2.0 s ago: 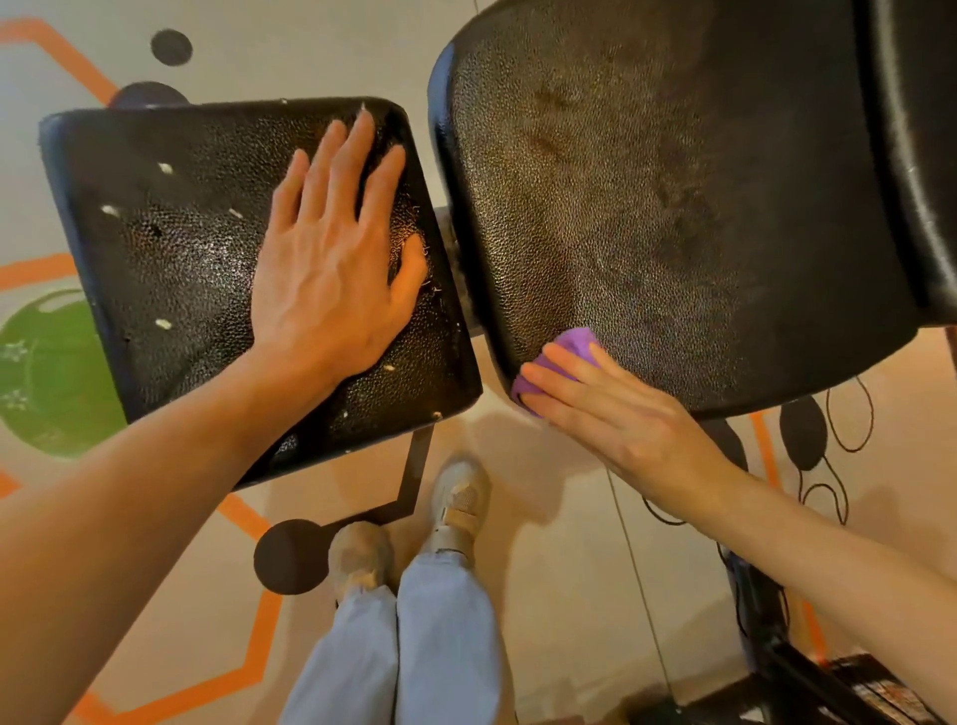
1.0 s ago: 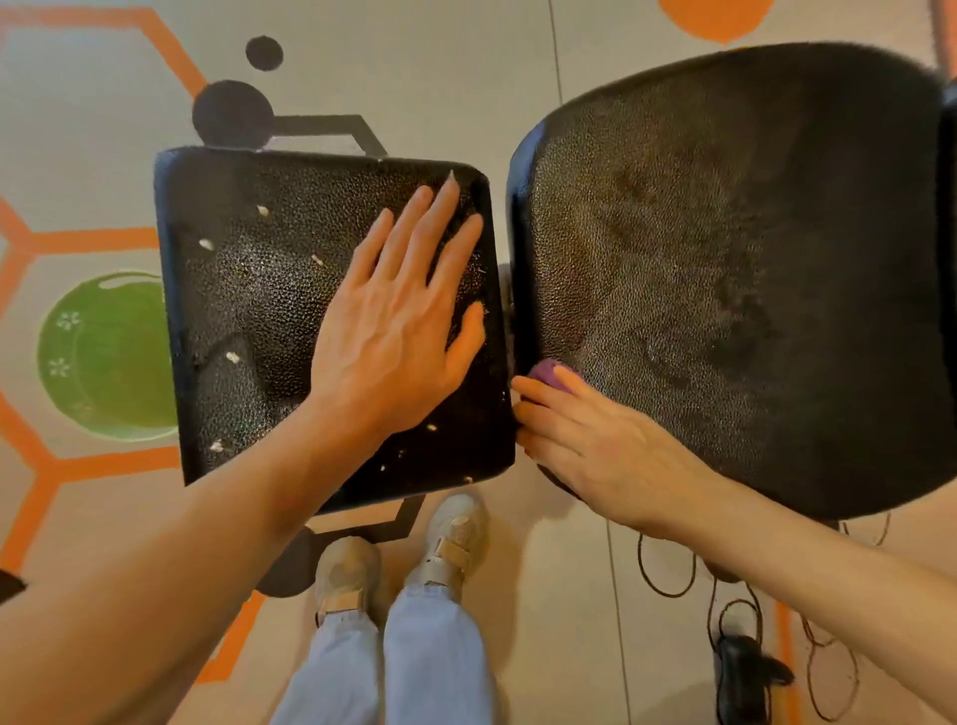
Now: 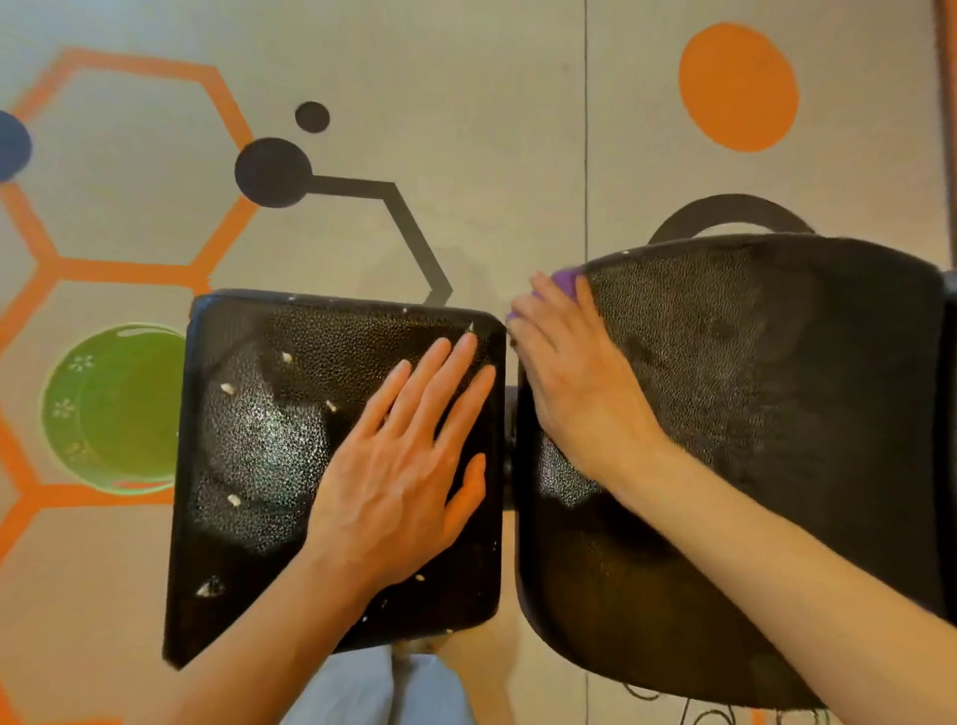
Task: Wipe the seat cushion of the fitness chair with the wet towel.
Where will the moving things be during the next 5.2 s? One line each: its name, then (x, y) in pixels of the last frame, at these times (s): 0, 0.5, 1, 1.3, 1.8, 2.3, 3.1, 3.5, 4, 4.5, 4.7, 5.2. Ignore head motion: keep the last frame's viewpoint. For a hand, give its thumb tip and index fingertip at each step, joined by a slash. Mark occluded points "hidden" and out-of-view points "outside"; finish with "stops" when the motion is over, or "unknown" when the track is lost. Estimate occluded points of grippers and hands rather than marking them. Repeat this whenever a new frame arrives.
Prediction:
purple towel: (562, 288) (564, 308) (614, 248) (631, 249) (605, 251) (681, 224) (697, 234) (789, 220) (719, 244) (877, 243) (730, 238) (875, 222)
left hand: (475, 451)/(476, 361) (477, 454)/(476, 372) (541, 358)/(529, 272) (552, 339)/(532, 286) (552, 336)/(537, 293) (573, 308)/(551, 259) (631, 201)/(625, 204) (667, 223)/(646, 250) (670, 220)/(644, 253) (673, 221)/(647, 249) (688, 212)/(658, 235) (713, 220)/(691, 244)
right hand: (546, 349)/(520, 324) (564, 370)/(531, 306) (587, 291)/(579, 236) (611, 286)/(600, 239) (607, 277)/(583, 254) (647, 249)/(637, 220) (688, 264)/(673, 226) (770, 251)/(761, 208) (700, 294)/(700, 228) (841, 283)/(858, 226) (718, 294)/(714, 220) (879, 224)/(840, 216)

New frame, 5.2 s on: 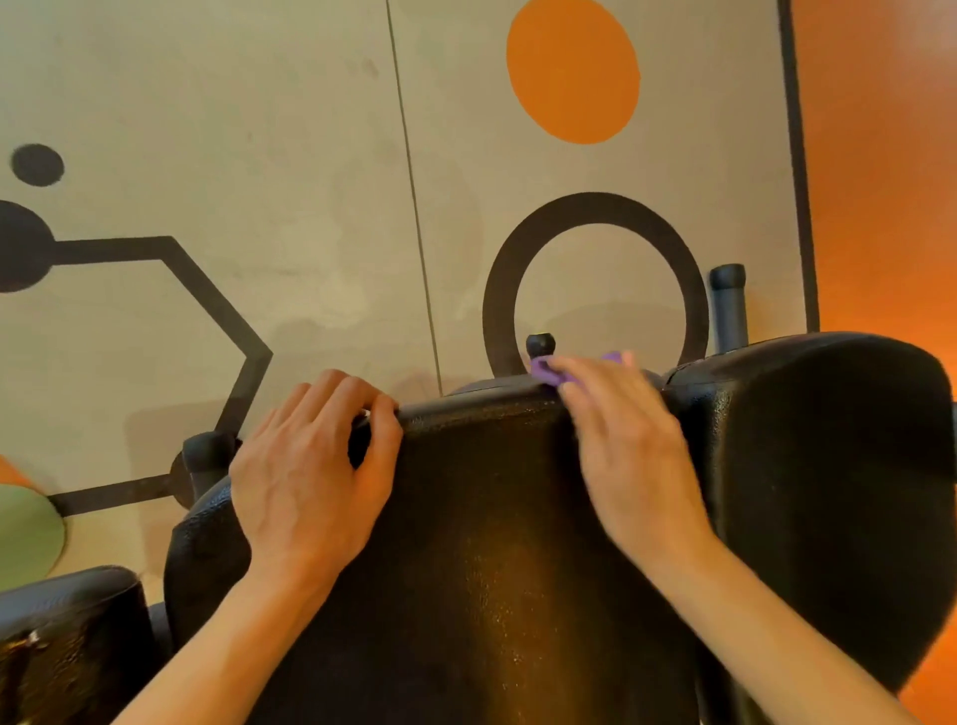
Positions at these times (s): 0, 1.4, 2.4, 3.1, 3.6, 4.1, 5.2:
purple towel: (576, 372) (722, 474) outside outside outside outside outside
left hand: (385, 395)/(382, 411) (387, 390)/(392, 405) outside outside outside outside outside
right hand: (573, 383)/(548, 357) (719, 480)/(716, 440) outside outside outside outside outside

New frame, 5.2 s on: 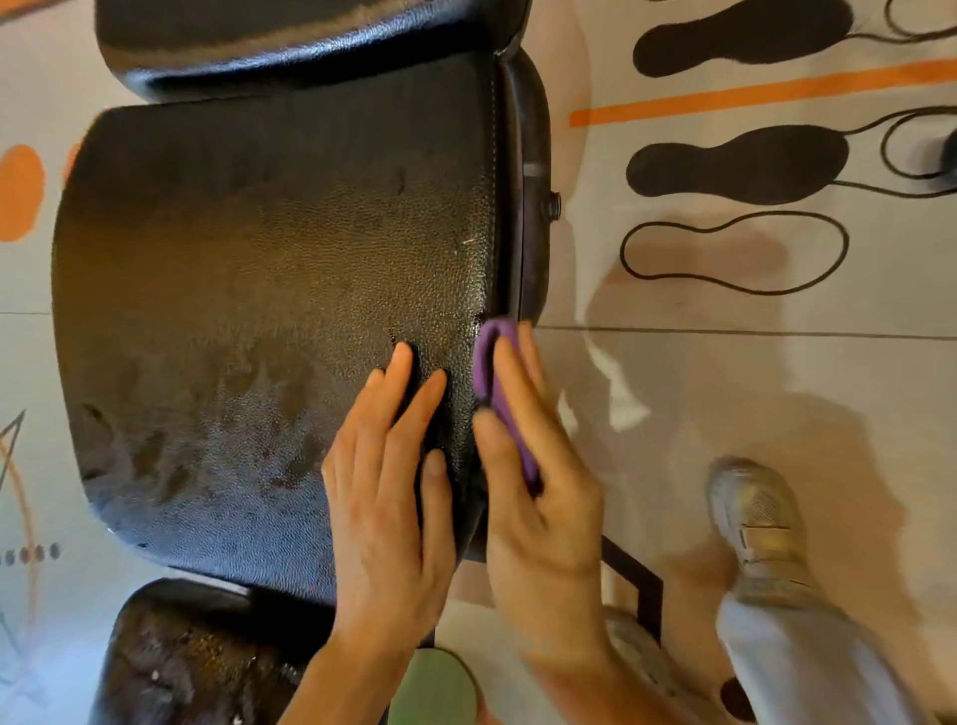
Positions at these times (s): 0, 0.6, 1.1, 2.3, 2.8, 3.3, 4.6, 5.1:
purple towel: (504, 393) (484, 201) (481, 422) (508, 348) (504, 351) (515, 437) (314, 705) (281, 693)
left hand: (429, 443)/(431, 369) (431, 446)/(436, 369) (431, 452)/(429, 374) (369, 501)/(367, 429) (359, 500)/(363, 425) (328, 570)/(332, 486) outside/(160, 679) outside/(169, 677)
right hand: (472, 415)/(489, 341) (460, 236)/(461, 182) (459, 466)/(468, 395) (495, 392)/(521, 333) (506, 396)/(536, 334) (512, 478)/(538, 423) (303, 723)/(281, 678) (264, 703)/(264, 652)

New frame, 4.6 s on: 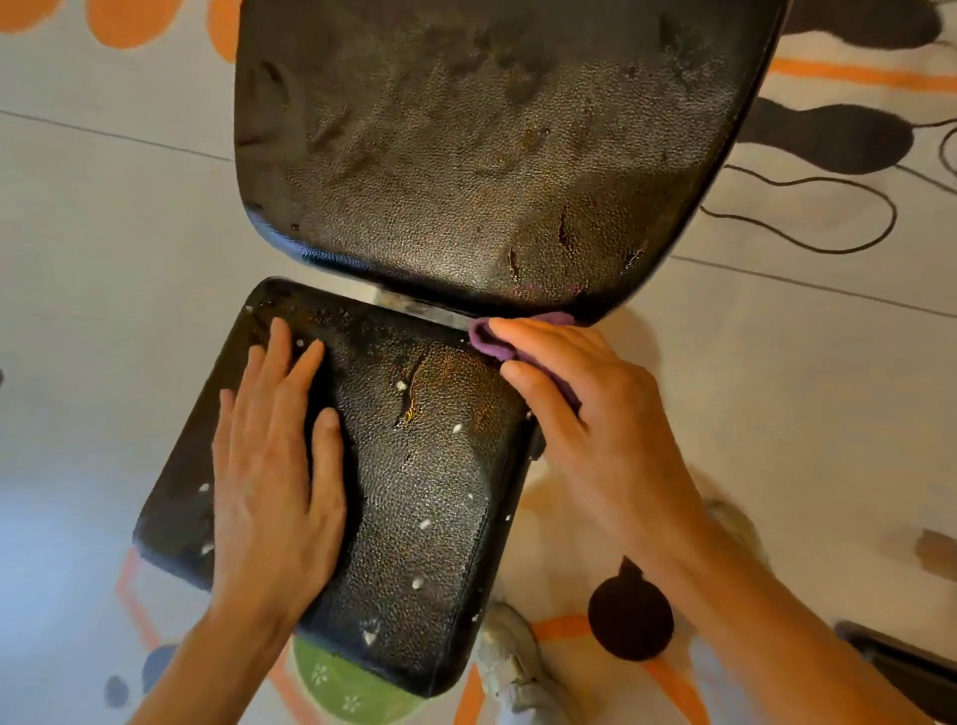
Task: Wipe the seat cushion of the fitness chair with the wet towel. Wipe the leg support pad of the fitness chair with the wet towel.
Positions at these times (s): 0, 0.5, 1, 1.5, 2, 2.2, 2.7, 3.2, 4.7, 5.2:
purple towel: (522, 348) (487, 334) (375, 303) (311, 285) (332, 294) (263, 276) (442, 339) (403, 494) (401, 568) (444, 433)
left hand: (325, 410)/(316, 338) (326, 409)/(318, 345) (328, 409)/(322, 346) (333, 412)/(323, 347) (331, 413)/(310, 352) (328, 415)/(305, 350) (322, 410)/(312, 352) (326, 436)/(307, 357) (326, 438)/(302, 359) (320, 435)/(300, 359)
right hand: (510, 360)/(488, 322) (482, 328)/(459, 309) (377, 304)/(372, 293) (314, 291)/(312, 281) (335, 303)/(322, 279) (258, 276)/(262, 286) (417, 351)/(413, 299) (372, 528)/(376, 452) (372, 585)/(370, 518) (406, 468)/(413, 400)

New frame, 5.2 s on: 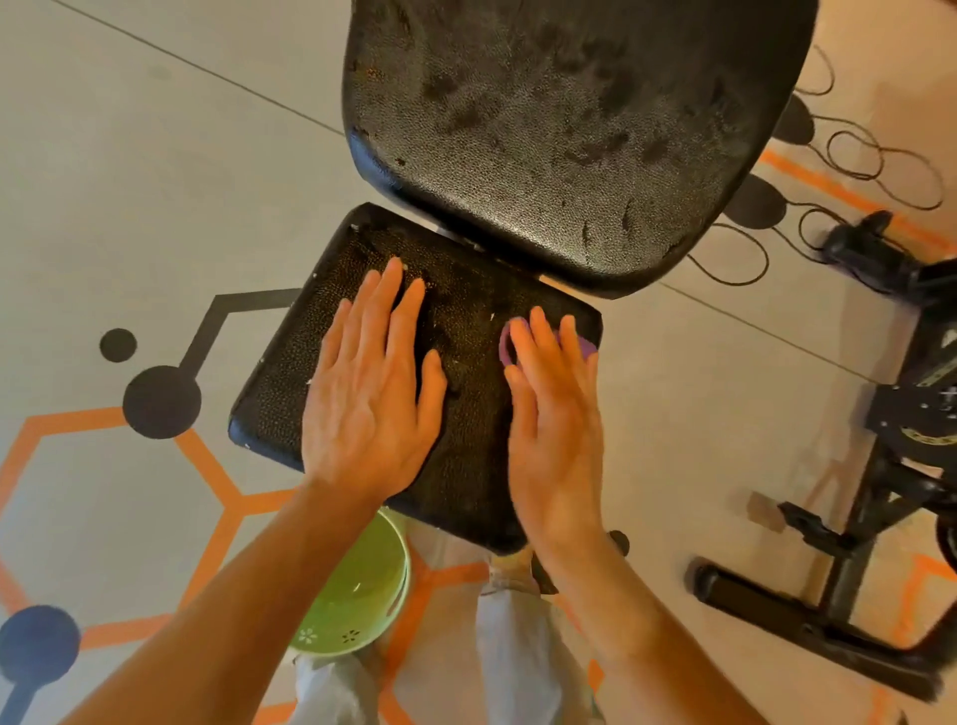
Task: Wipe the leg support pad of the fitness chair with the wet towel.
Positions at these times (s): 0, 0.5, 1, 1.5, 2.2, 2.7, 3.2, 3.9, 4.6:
purple towel: (546, 353) (490, 421) (503, 404) (510, 277) (435, 337) (439, 243) (394, 330) (355, 280) (349, 302)
left hand: (429, 347)/(408, 280) (352, 342)/(346, 279) (347, 342)/(353, 286) (347, 344)/(355, 286) (348, 349)/(354, 291) (301, 375)/(280, 312) stops
right hand: (515, 376)/(514, 326) (457, 441)/(467, 380) (473, 435)/(486, 371) (480, 305)/(488, 253) (409, 364)/(405, 308) (414, 263)/(414, 238) (365, 367)/(363, 295) (338, 317)/(326, 256) (333, 343)/(316, 287)

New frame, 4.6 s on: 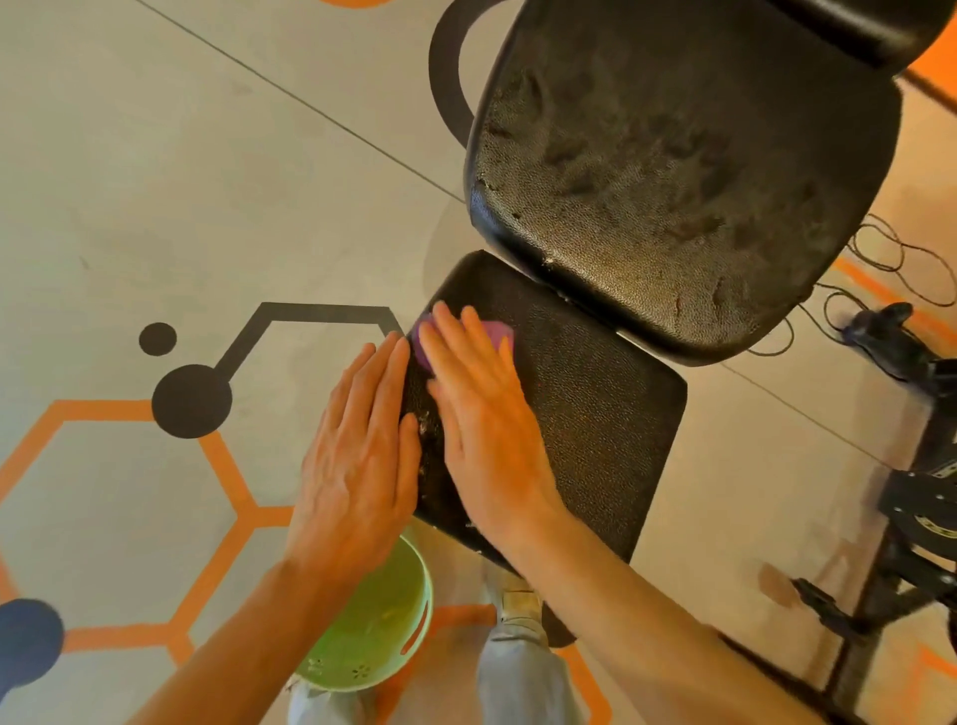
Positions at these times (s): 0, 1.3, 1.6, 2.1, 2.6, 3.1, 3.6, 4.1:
purple towel: (462, 344) (514, 208) (586, 270) (423, 423) (479, 301) (451, 426) (519, 541) (448, 463)
left hand: (409, 410)/(396, 344) (428, 390)/(416, 326) (432, 390)/(417, 328) (363, 441)/(356, 373) (360, 442)/(359, 376) (359, 439)/(353, 375) (350, 458)/(342, 396) (342, 464)/(341, 394)
right hand: (441, 381)/(432, 326) (545, 246)/(494, 226) (587, 307)/(553, 263) (419, 467)/(391, 410) (457, 328)/(455, 276) (443, 466)/(421, 404) (543, 599)/(466, 550) (442, 516)/(411, 450)

